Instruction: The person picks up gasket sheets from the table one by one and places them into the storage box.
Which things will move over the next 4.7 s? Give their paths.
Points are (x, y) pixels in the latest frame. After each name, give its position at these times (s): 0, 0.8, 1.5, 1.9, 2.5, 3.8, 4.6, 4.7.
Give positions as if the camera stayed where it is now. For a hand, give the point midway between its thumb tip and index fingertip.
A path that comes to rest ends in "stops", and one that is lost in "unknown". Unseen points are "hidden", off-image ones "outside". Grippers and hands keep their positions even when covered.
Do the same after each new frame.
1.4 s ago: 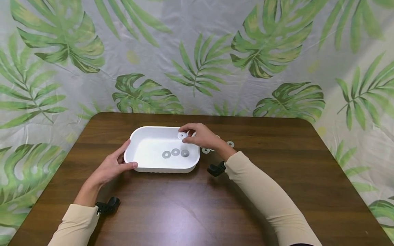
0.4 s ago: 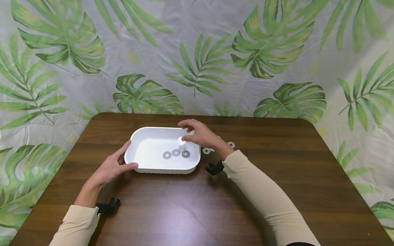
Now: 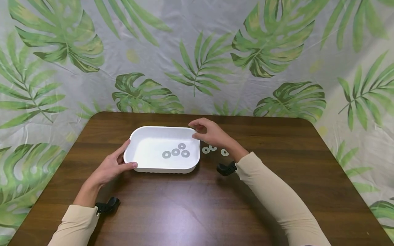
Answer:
gray ring gasket: (206, 150) (206, 150) (206, 150) (205, 149) (206, 148) (208, 147) (206, 140) (204, 139)
right hand: (194, 131) (212, 145) (209, 148) (208, 148) (208, 148) (210, 147) (207, 141) (206, 140)

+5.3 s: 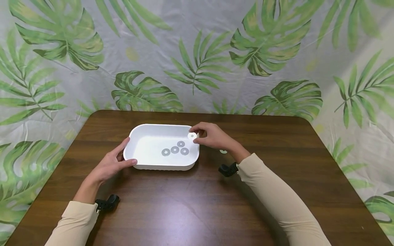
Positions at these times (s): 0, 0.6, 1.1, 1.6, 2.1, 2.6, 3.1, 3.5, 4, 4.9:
gray ring gasket: (192, 136) (179, 145) (176, 146) (176, 148) (180, 157) stops
right hand: (194, 137) (182, 145) (179, 147) (179, 148) (196, 139) (227, 142) (234, 141) (231, 142) stops

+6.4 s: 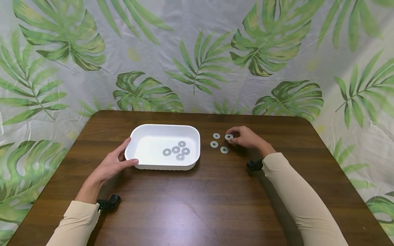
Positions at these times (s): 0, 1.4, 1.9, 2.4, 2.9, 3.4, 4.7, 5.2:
gray ring gasket: (229, 137) (187, 133) (174, 146) (172, 148) (170, 150) (171, 162) stops
right hand: (230, 138) (189, 134) (175, 147) (173, 150) (171, 150) (182, 139) (220, 135) (218, 136)

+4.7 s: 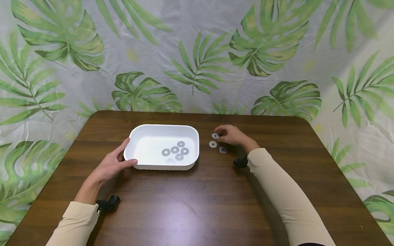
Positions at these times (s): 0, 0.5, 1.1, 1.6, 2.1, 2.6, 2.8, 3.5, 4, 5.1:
gray ring gasket: (215, 136) (215, 136) (216, 136) (217, 136) (217, 136) (215, 132) (212, 127) (188, 117) (171, 122) (170, 144)
right hand: (219, 135) (217, 136) (217, 136) (218, 135) (218, 136) (216, 132) (213, 127) (190, 118) (172, 123) (170, 124)

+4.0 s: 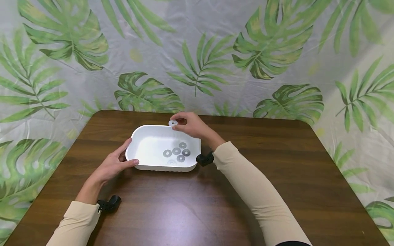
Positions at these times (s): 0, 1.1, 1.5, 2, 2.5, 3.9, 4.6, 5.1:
gray ring gasket: (173, 123) (172, 145) stops
right hand: (174, 124) (172, 125) (194, 122) (215, 134) (227, 144) (226, 150) stops

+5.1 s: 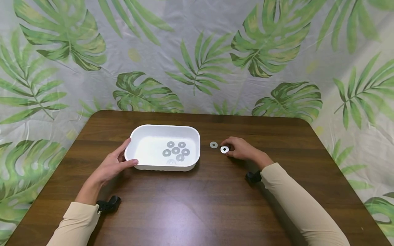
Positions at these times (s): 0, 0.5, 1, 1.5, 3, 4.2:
gray ring gasket: (225, 150) (223, 144) (213, 129) (190, 129) (157, 146) (153, 154)
right hand: (226, 149) (224, 146) (214, 131) (191, 130) (159, 148) (188, 131)

